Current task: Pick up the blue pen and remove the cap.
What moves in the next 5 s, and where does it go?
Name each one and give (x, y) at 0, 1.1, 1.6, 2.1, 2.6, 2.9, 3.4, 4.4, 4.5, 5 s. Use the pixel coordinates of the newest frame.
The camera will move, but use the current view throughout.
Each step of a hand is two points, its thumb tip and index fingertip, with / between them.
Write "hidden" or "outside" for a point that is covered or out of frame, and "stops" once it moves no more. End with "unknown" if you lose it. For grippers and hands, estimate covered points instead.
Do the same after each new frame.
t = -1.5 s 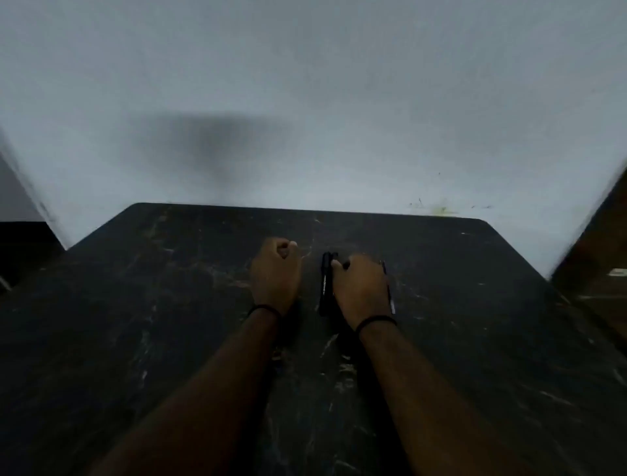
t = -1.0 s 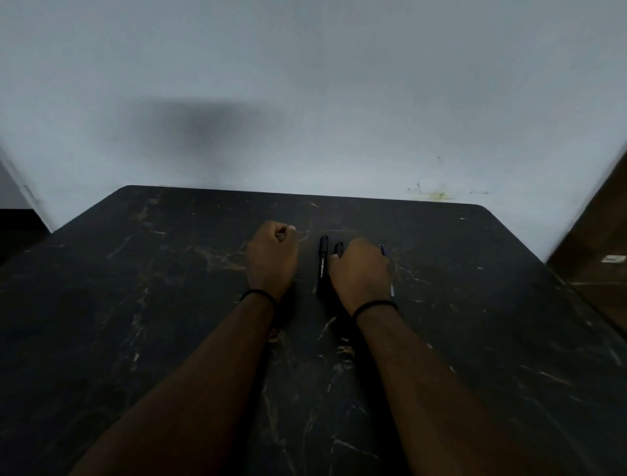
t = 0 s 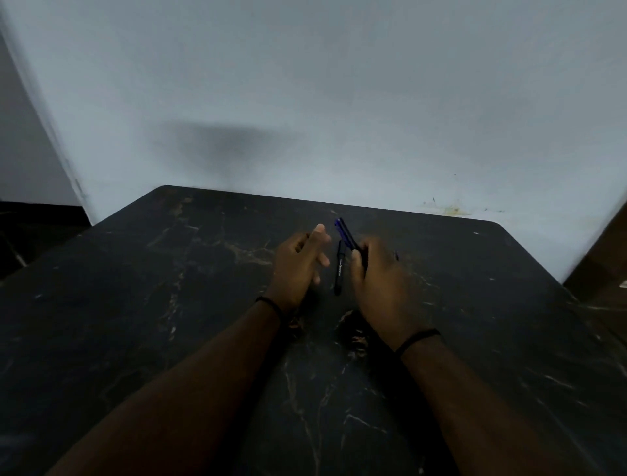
dark pen with blue tip (barrel): (351, 241) (338, 262) (355, 263) (355, 260) (344, 267) (345, 268) (341, 256) (337, 255) (346, 265) (343, 261)
dark pen cap: (342, 228) (320, 260) (292, 255) (297, 276) stops
pen grip section with blue cone: hidden hidden (337, 250) (339, 244) (328, 236) (327, 236) (327, 233) (320, 239) stops
left hand: (318, 226)/(329, 242) (311, 229)/(312, 252) (287, 230)/(284, 251) (290, 232)/(280, 236) (328, 237)/(343, 234) (326, 237)/(340, 242) (328, 234)/(337, 240) (319, 237)/(329, 241) stops
right hand: (357, 251)/(359, 256) (331, 252)/(349, 285) (346, 255)/(363, 282) (352, 254)/(357, 276) (343, 255)/(327, 270) (342, 259)/(332, 277) (340, 258)/(332, 271) (342, 256)/(339, 270) (352, 251)/(337, 273) (349, 250)/(337, 271)

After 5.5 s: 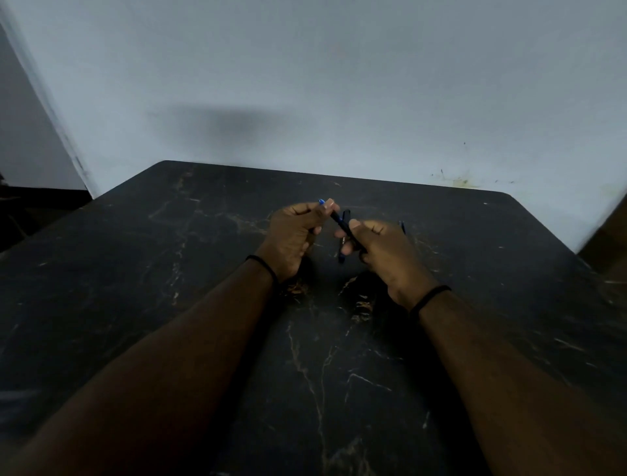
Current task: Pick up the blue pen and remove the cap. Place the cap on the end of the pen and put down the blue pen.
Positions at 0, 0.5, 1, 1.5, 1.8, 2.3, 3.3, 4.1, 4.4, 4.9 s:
dark pen with blue tip (barrel): (349, 233) (349, 231) (349, 229) (363, 231) (369, 231) (380, 233) (359, 223) stops
pen grip section with blue cone: (327, 207) (329, 209) (329, 209) (297, 212) hidden hidden hidden hidden hidden hidden
blue ink refill: hidden hidden hidden (339, 224) (347, 219) (376, 181) (448, 186) (443, 225) (421, 234) (423, 233)
left hand: (328, 204)/(336, 211) (330, 205)/(338, 213) (329, 205)/(337, 213) (296, 185)/(293, 212) (308, 220)/(289, 240) (359, 229)/(356, 216) (362, 235)/(358, 233) stops
right hand: (354, 219)/(338, 234) (354, 219)/(340, 240) (345, 226)/(342, 238) (351, 228)/(354, 233) (354, 226)/(358, 233) (372, 196)/(371, 200) (448, 189)/(447, 195) (431, 235)/(437, 235) (432, 244)/(436, 242) (427, 238)/(432, 247)

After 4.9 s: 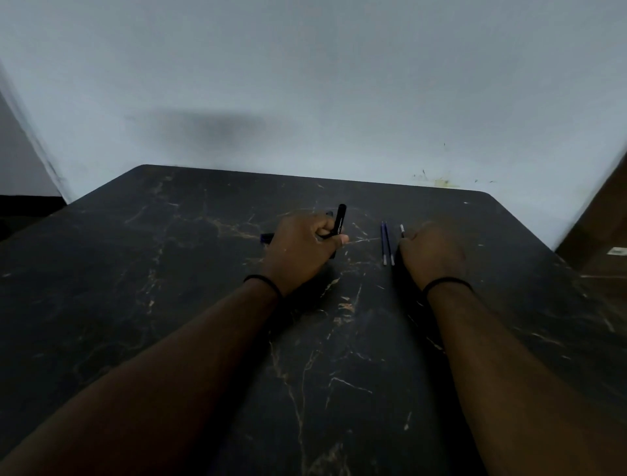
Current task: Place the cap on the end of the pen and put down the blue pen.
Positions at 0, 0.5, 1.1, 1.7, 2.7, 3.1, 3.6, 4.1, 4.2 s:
blue ink refill: (389, 243) (389, 243) (389, 243) (389, 243) (389, 243) (362, 232) (385, 195) (380, 179) (381, 175)
blue ink refill: (383, 243) (383, 243) (383, 243) (383, 243) (383, 243) (358, 231) (360, 243) stops
right hand: (409, 238)/(414, 246) (393, 230)/(398, 248) (409, 230)/(419, 233) (426, 240)/(422, 235) (384, 236)/(398, 252) (364, 238)/(378, 241) (384, 208)/(385, 230) (368, 201)/(385, 182) (369, 202)/(398, 162)

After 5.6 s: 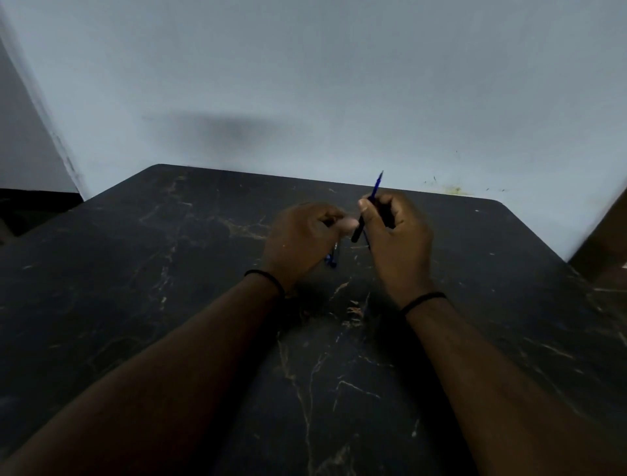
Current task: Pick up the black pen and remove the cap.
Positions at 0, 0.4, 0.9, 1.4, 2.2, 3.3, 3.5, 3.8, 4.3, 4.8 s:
dark pen with blue tip (barrel): (362, 224) (368, 236) (369, 237) (366, 237) (355, 241) (358, 233) stops
pen grip section with blue cone: (328, 257) (328, 257) (328, 257) (322, 231) (307, 202) (314, 212) (323, 214) stops
blue ink refill: (376, 186) (373, 189) (372, 192) (363, 198) (329, 222) (333, 223) hidden hidden hidden hidden
left hand: (351, 219)/(344, 223) (323, 224)/(295, 246) (305, 227)/(289, 243) (319, 224)/(302, 246) (303, 203)/(311, 207) (313, 212)/(316, 217) (321, 216)/(323, 221) (327, 213)/(325, 220) stops
right hand: (365, 200)/(365, 201) (366, 206)/(367, 210) (365, 208)/(368, 215) (359, 213)/(362, 220) (339, 234)/(345, 242) (346, 234)/(346, 230) (342, 234)/(343, 225) (347, 237)/(351, 231) (345, 231)/(347, 236) (340, 232)/(350, 231)

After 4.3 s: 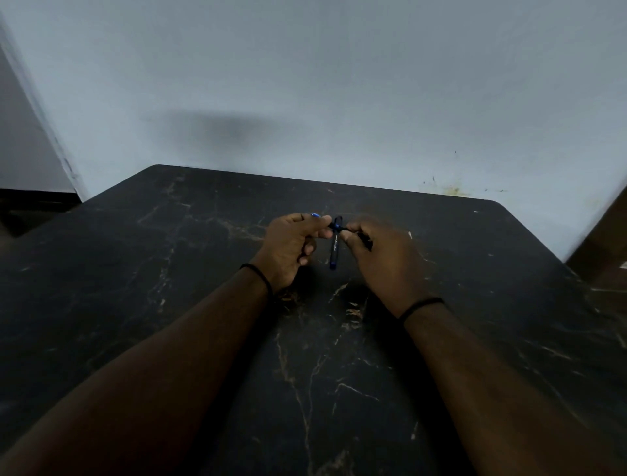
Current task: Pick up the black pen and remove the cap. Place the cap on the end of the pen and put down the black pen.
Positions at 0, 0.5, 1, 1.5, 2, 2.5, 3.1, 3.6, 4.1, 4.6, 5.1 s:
dark pen cap: hidden hidden hidden hidden hidden hidden hidden hidden (296, 220) (303, 224) (315, 220)
pen grip section with blue cone: (322, 219) (323, 218) (323, 218) (324, 216) (323, 216) (320, 215) (322, 215) (339, 205) (331, 219) (332, 231) hidden
left hand: (328, 219)/(325, 225) (327, 219)/(326, 224) (327, 219)/(326, 224) (328, 217)/(327, 223) (325, 215)/(324, 221) (324, 211)/(322, 220) (326, 212)/(328, 222) (308, 235)/(289, 226) (301, 224)/(306, 212) (308, 233)/(315, 218) (309, 202)/(309, 220)
right hand: (345, 233)/(347, 237) (340, 234)/(349, 233) (343, 237)/(350, 234) (344, 239)/(352, 232) (347, 236)/(352, 239) (341, 234)/(349, 240) (340, 234)/(346, 252) (352, 222)/(351, 239) (351, 233)/(348, 236) (351, 240)/(347, 241) (340, 238)/(342, 228)

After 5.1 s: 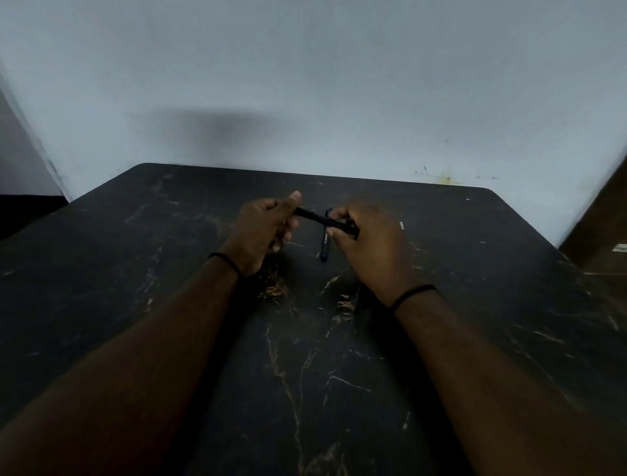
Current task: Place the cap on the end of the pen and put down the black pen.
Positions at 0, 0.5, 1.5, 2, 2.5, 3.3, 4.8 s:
dark pen with blue tip (barrel): (336, 225) (330, 223) (321, 226) (321, 224) (342, 204) (272, 214) hidden
dark capped pen: (325, 237) (325, 237) (325, 237) (325, 237) (325, 237) (325, 223) (348, 203)
dark pen cap: (304, 213) (300, 212) (296, 212) (296, 212) (334, 185) (267, 201) hidden
left hand: (296, 195)/(297, 213) (295, 214)/(308, 203) (288, 210)/(301, 202) (291, 210)/(301, 204) (302, 200)/(303, 216) (279, 214)/(268, 225) (318, 190)/(320, 211)
right hand: (330, 230)/(331, 219) (332, 218)/(333, 228) (335, 221)/(325, 238) (334, 222)/(327, 236) (343, 209)/(346, 228) (326, 225)/(333, 238) (344, 205)/(344, 200)

